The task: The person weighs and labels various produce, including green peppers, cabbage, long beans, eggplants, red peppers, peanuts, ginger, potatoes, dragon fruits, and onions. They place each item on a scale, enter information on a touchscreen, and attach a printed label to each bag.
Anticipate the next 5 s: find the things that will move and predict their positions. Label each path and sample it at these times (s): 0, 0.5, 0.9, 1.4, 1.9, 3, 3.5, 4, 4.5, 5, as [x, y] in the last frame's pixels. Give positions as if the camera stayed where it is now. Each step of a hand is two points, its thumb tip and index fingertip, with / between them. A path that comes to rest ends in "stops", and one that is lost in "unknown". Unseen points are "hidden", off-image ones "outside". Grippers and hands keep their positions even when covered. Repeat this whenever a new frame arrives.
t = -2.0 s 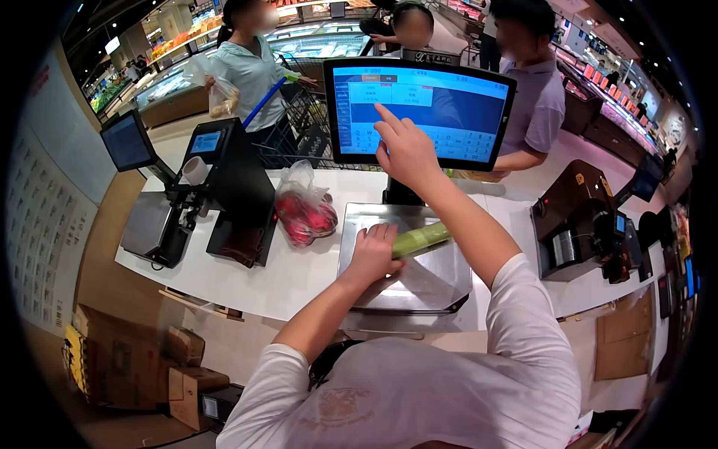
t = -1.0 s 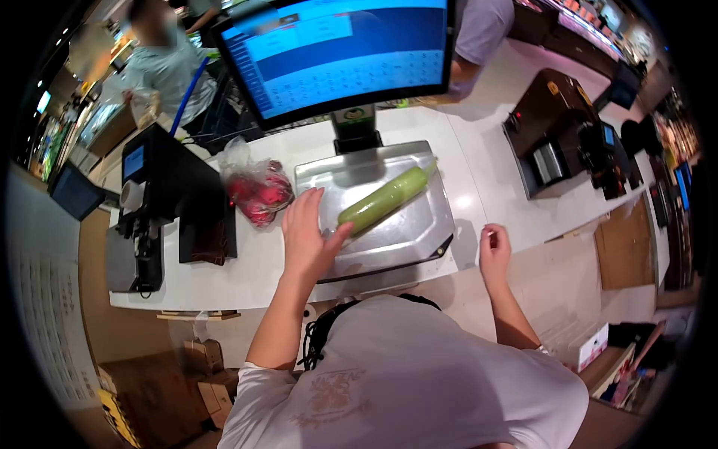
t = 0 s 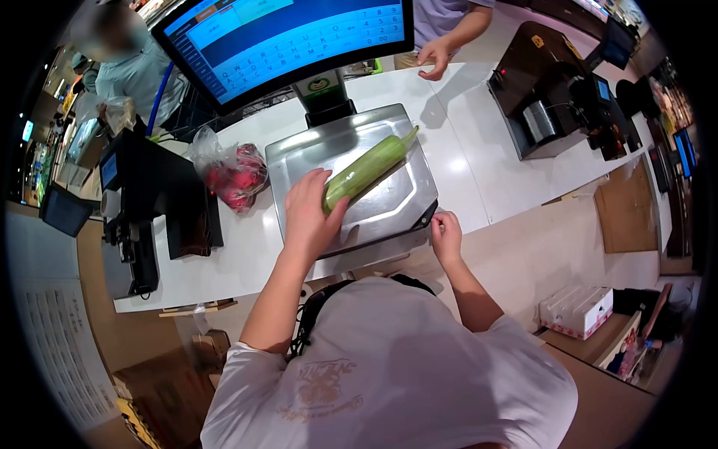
long green gourd: [366, 171] [362, 168] [356, 171] [369, 154] [374, 153] [441, 75] [435, 53] hidden hidden hidden
clear bag of dragon fruits: [233, 173] [233, 173] [233, 173] [233, 173] [233, 173] [240, 173] [216, 184] [267, 212] [326, 172] [337, 172]
white printed label: hidden [363, 189] [337, 148] [355, 165] [349, 173] [447, 82] hidden hidden hidden hidden
left hand: [342, 199]/[328, 173] [347, 205]/[334, 177] [346, 199]/[332, 182] [350, 189]/[335, 168] [350, 192]/[335, 167] [207, 155]/[208, 160] [166, 169]/[176, 165] [167, 156]/[192, 153] [338, 161]/[342, 160] [366, 219]/[341, 158]
right hand: [433, 220]/[434, 218] [372, 180]/[375, 177] [346, 176]/[344, 141] [360, 166]/[358, 149] [357, 188]/[335, 150] [443, 91]/[460, 67] [440, 73]/[452, 57] [252, 182]/[234, 159] [355, 173]/[342, 156] [368, 194]/[371, 163]

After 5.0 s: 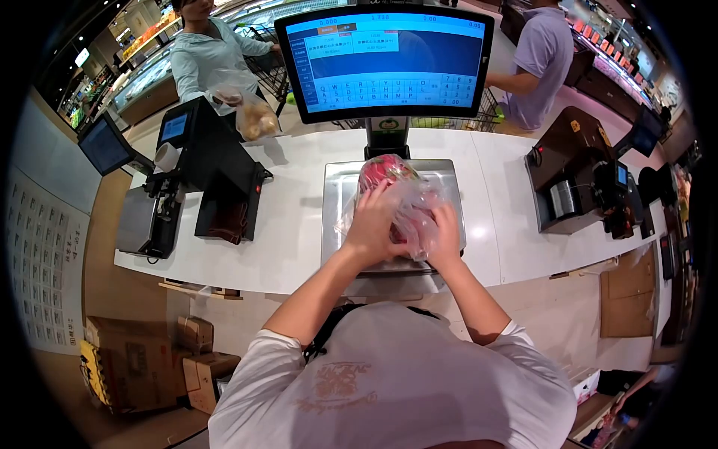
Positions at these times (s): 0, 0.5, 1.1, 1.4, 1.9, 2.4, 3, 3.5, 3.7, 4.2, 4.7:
left hand: [410, 246]/[404, 190] [406, 261]/[401, 210] [345, 140]/[332, 122] [350, 88]/[337, 82] [363, 93]/[356, 92] [379, 85]/[371, 74] [340, 160]/[349, 150] [370, 134]/[372, 128] [381, 124]/[382, 116] [380, 124]/[382, 114] [357, 193]/[360, 158]
right hand: [415, 227]/[425, 202] [417, 257]/[443, 224] [442, 275]/[465, 246] [445, 271]/[467, 246] [459, 267]/[470, 253] [461, 270]/[470, 257] [473, 269]/[479, 259] [474, 256]/[479, 247] [476, 262]/[480, 254] [481, 262]/[486, 252] [471, 266]/[486, 252]

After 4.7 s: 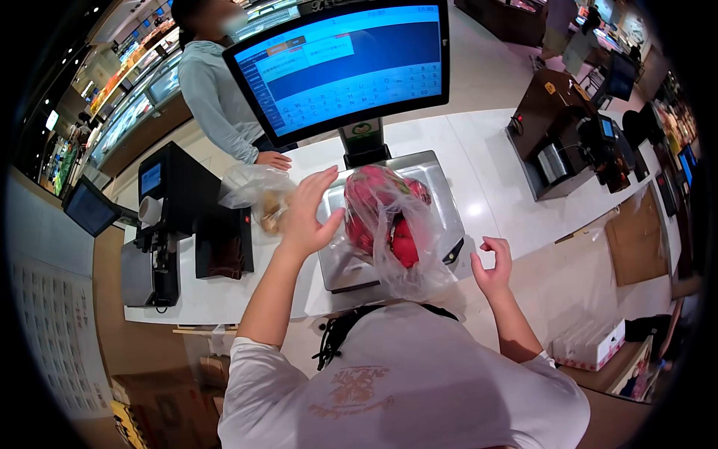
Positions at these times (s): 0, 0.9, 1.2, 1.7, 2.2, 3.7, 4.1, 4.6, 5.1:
clear bag of dragon fruits: [386, 218] [391, 218] [384, 213] [369, 196] [378, 205] [378, 243] [370, 247] [362, 300] [256, 316]
white printed label: hidden hidden hidden hidden [464, 259] [417, 255] [415, 253] [379, 333] [227, 344]
left hand: [342, 211]/[337, 175] [389, 255]/[392, 182] [410, 217]/[412, 191] [324, 131]/[338, 148] [311, 128]/[330, 151] [279, 204]/[308, 237] [281, 220]/[314, 249] [340, 259]/[340, 273] [200, 278]/[194, 283]
right hand: [473, 255]/[485, 239] [419, 253]/[419, 236] [398, 208]/[392, 196] [465, 264]/[471, 255] [461, 257]/[465, 250] [413, 274]/[418, 241] [405, 272]/[409, 231] [361, 292]/[310, 216] [214, 304]/[204, 294]

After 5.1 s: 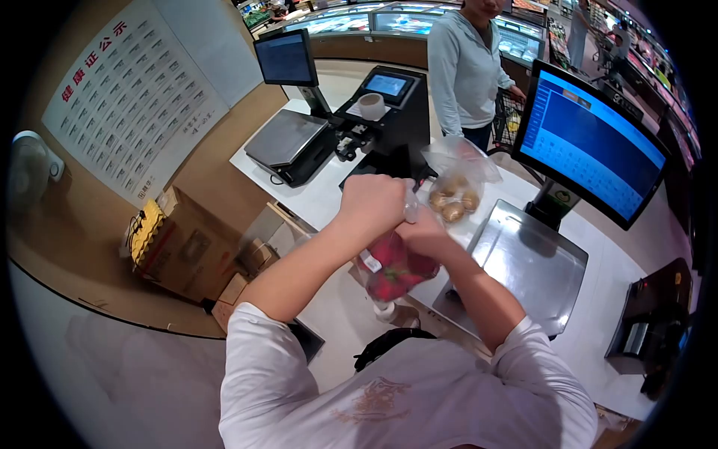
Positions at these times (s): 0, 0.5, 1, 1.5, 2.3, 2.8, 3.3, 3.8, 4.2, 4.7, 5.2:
clear bag of dragon fruits: [396, 260] [378, 214] [376, 190] [362, 190] [393, 183] [426, 192] [409, 201] [460, 192] [494, 156] hidden hidden
clear bag of potatoes: [453, 193] [453, 193] [453, 193] [453, 193] [453, 193] [463, 173] [479, 163] [535, 266] [543, 274] [544, 285] [544, 285]
white printed label: [370, 262] hidden hidden hidden hidden hidden hidden [436, 189] [485, 149] hidden hidden
left hand: [409, 197]/[396, 194] [378, 155]/[362, 159] [365, 134]/[348, 139] [354, 130]/[343, 144] [386, 126]/[372, 137] [425, 140]/[405, 149] [423, 141]/[404, 150] [454, 141]/[440, 146] [476, 136]/[466, 140] [523, 203]/[521, 202] [556, 187]/[546, 186]
right hand: [390, 223]/[384, 208] [367, 177]/[374, 179] [359, 167]/[364, 165] [349, 165]/[357, 165] [411, 167]/[427, 143] [469, 139]/[473, 144] [527, 112]/[531, 124] [577, 220]/[575, 235] [582, 289]/[588, 303] [611, 332]/[622, 320] [620, 326]/[616, 322]

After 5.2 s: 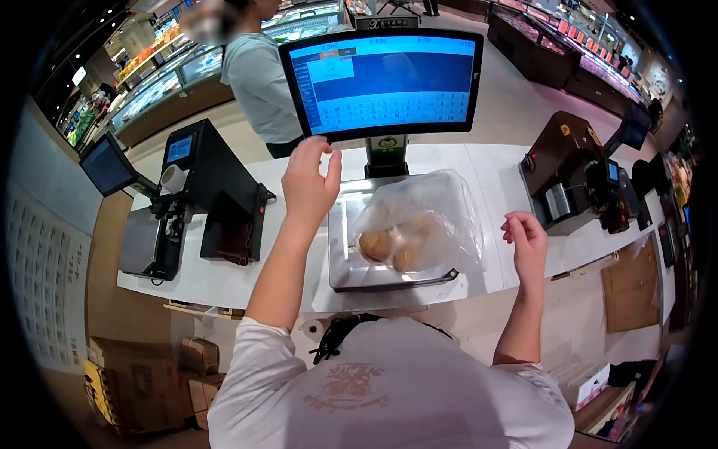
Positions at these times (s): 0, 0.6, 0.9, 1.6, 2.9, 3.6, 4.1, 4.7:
clear bag of potatoes: [402, 239] [406, 237] [397, 224] [388, 219] [393, 218] [394, 231] [404, 220] [414, 218]
left hand: [337, 152]/[329, 157] [358, 172]/[350, 189] [351, 108]/[355, 126] [363, 125]/[365, 141] [326, 179]/[319, 158] [397, 229]/[386, 169] [387, 170]/[401, 173] [371, 156]/[388, 159]
right hand: [512, 219]/[506, 218] [467, 182]/[472, 199] [473, 149]/[472, 168] [458, 165]/[459, 180] [483, 243]/[489, 237] [398, 203]/[402, 163] [473, 273]/[477, 266] [460, 277]/[461, 275]

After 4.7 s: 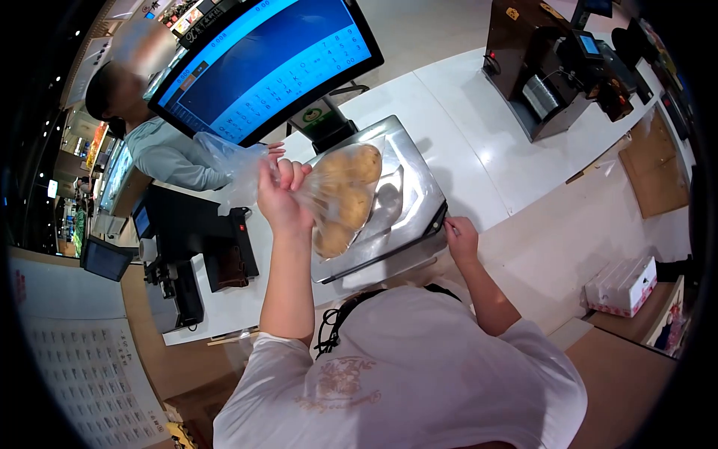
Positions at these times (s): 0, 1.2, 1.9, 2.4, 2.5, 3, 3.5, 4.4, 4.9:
clear bag of potatoes: [341, 198] [324, 229] [292, 326] [203, 297] [197, 298] [203, 298] [216, 290] [199, 200] hidden
left hand: [260, 160]/[278, 153] [194, 223]/[211, 230] [228, 272]/[223, 257] [160, 287]/[160, 291] [156, 286]/[155, 289] [159, 287]/[162, 289] [176, 268]/[175, 262] [216, 179]/[212, 171] [312, 255]/[321, 266]
right hand: [448, 224]/[448, 221] [348, 221]/[389, 150] [280, 253]/[247, 219] [186, 298]/[192, 294] [181, 296]/[187, 293] [187, 292]/[191, 292] [196, 279]/[199, 276] [324, 242]/[329, 242] [329, 248]/[316, 260]

